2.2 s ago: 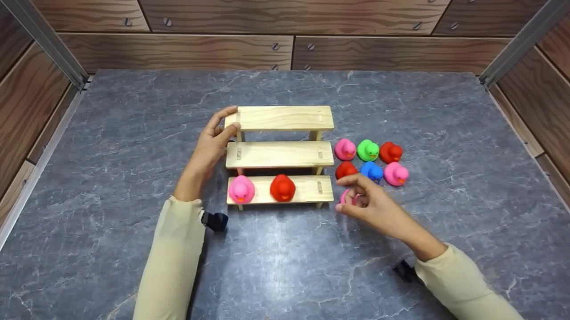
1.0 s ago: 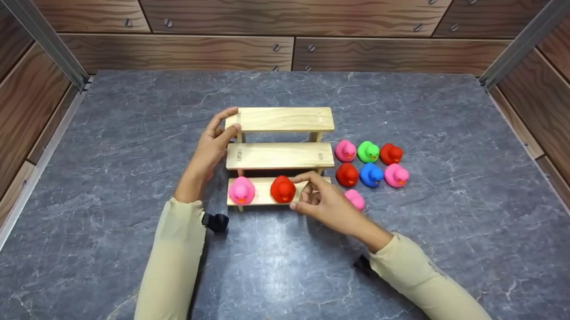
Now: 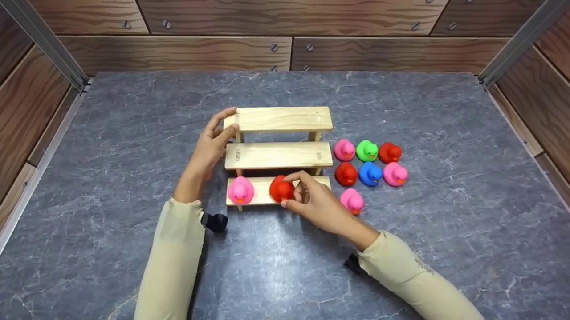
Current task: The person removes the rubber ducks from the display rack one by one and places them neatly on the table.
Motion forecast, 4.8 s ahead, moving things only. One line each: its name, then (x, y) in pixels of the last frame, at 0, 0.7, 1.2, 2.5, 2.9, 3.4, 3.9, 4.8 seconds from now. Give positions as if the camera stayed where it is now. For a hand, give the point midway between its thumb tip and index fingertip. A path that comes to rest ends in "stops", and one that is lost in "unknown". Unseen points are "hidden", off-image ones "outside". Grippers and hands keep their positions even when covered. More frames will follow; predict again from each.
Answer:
red rubber duck: (281, 189) (308, 189) (332, 188) (377, 193) (378, 198) stops
right hand: (291, 197) (318, 197) (342, 197) (386, 200) stops

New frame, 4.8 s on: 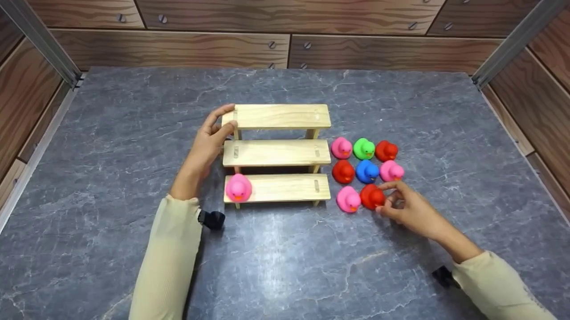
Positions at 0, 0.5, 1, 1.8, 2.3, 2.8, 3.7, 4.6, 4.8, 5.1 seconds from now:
right hand: (383, 202) (380, 193) (352, 193) (306, 195) (277, 195) (257, 196) (248, 195) stops

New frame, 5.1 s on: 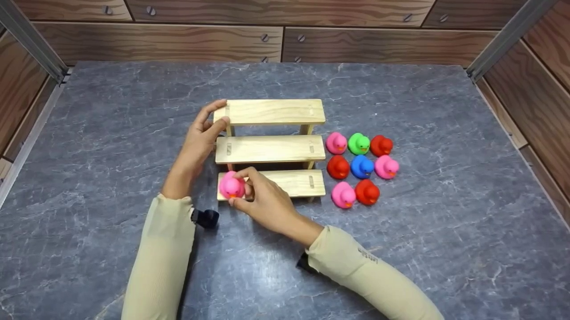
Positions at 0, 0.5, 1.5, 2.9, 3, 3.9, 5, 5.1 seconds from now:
pink rubber duck: (232, 186) (240, 185) (294, 181) (373, 173) (378, 174) (406, 181) (399, 194) (398, 193)
right hand: (242, 193) (250, 193) (305, 189) (382, 183) (387, 184) (415, 190) (408, 200) (408, 200)

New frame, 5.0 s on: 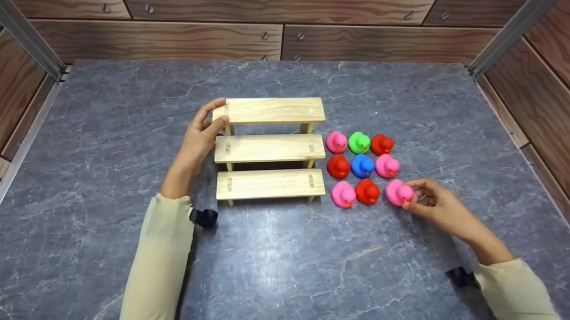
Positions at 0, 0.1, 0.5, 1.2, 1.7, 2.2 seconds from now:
right hand: (409, 199) (408, 199) (406, 199) (403, 197) (410, 190) (412, 175)

